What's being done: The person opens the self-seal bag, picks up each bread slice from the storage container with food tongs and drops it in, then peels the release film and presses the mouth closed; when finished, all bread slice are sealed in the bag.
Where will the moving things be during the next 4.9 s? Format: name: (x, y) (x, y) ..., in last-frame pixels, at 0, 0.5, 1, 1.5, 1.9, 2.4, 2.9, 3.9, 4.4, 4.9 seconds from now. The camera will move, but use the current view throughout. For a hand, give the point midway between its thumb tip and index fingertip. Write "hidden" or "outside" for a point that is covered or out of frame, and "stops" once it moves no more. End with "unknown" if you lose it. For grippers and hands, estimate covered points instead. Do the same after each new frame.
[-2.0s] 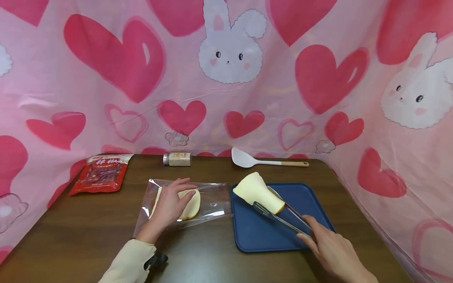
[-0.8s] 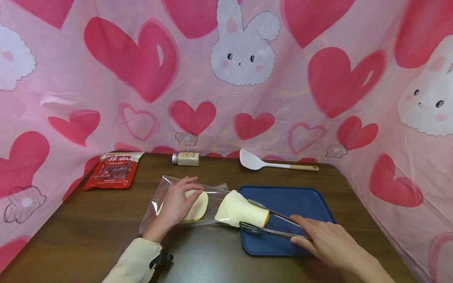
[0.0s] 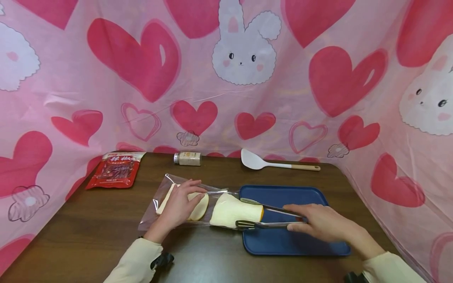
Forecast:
metal food tongs: (283, 219) (280, 213) (274, 211) (273, 211) (268, 208) (257, 207) (246, 205) (231, 203) stops
white bread slice: (236, 212) (232, 210) (227, 208) (225, 208) (221, 205) (214, 204) (208, 204) (191, 200) (190, 198) (187, 199)
left hand: (204, 196) (205, 197) (210, 196) (212, 194) (212, 193) stops
right hand: (286, 222) (282, 216) (276, 215) (273, 214) (268, 211) (257, 209) (247, 207) (233, 205) stops

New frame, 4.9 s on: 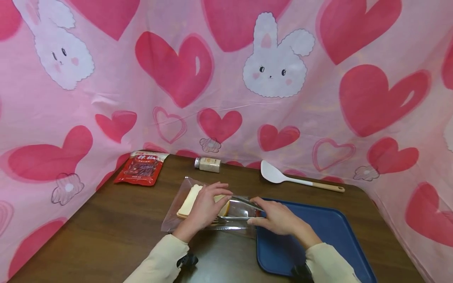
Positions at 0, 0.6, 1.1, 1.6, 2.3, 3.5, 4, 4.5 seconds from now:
metal food tongs: (246, 211) (245, 210) (245, 210) (245, 210) (248, 210) (288, 210) (336, 218) (397, 253)
left hand: (231, 198) (231, 197) (231, 197) (232, 197) (232, 197) (225, 200) (225, 202) (220, 184)
right hand: (249, 214) (248, 212) (246, 211) (246, 211) (250, 212) (287, 215) (343, 227) (409, 267)

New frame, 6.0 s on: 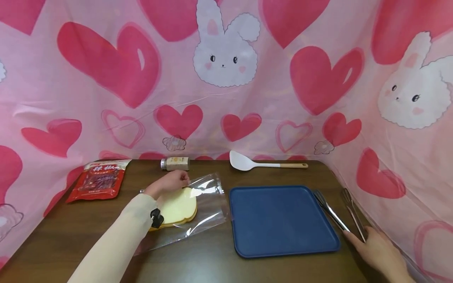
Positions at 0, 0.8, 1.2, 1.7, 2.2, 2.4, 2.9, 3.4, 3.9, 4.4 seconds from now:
metal food tongs: (352, 224) (333, 235) stops
white bread slice: (176, 207) (173, 203) (180, 205) (187, 206) (191, 201) (194, 202) (194, 206) (194, 206) (193, 206) (190, 209)
white bread slice: (178, 221) (185, 211) (198, 196) (203, 190) (196, 177) (195, 179) (195, 184) (195, 183) (193, 183) hidden
clear self-seal plastic bag: (186, 210) (187, 202) (192, 200) (195, 200) (195, 195) (196, 196) (196, 198) (195, 196) (194, 196) (191, 200)
left hand: (187, 185) (179, 174) (179, 173) (175, 174) (165, 176) (164, 181) (170, 180) (170, 171) (170, 163) (172, 163)
right hand: (361, 236) (284, 204) (229, 205) (218, 200) (226, 186) (228, 183) (224, 184) (226, 183) (232, 169) (175, 165)

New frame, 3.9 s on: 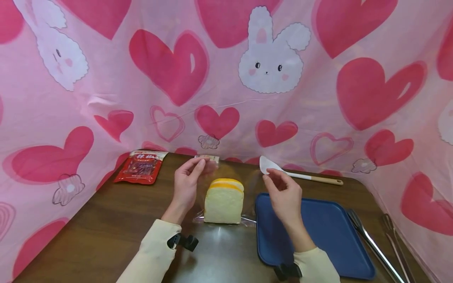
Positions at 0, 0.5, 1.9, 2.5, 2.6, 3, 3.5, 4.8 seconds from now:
thin clear release film strip: hidden hidden hidden hidden hidden hidden (225, 159) (249, 157)
left hand: (207, 160) (209, 161) (216, 169) (219, 170) (219, 170) (219, 169) (219, 166) (211, 161)
right hand: (265, 174) (214, 163) (212, 167) (217, 165) (218, 164) (221, 161) (228, 158) (266, 152)

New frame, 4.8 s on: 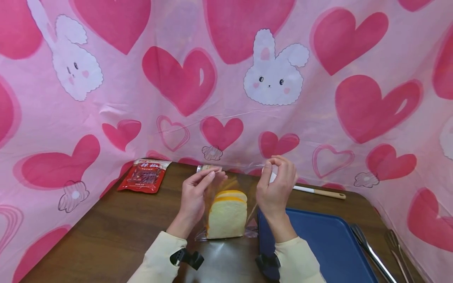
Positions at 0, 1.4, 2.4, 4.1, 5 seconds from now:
thin clear release film strip: (253, 167) (284, 167) (315, 167) (404, 282) (342, 254)
right hand: (270, 163) (316, 163) (356, 167) (402, 263) (334, 224)

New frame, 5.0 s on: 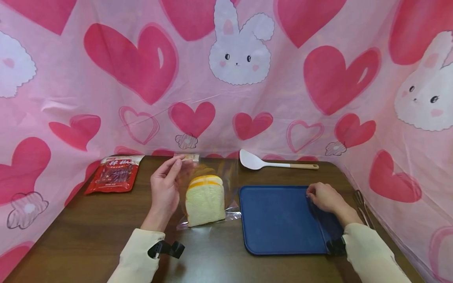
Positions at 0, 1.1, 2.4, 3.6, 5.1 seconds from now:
right hand: (310, 197) (232, 160) (244, 159) stops

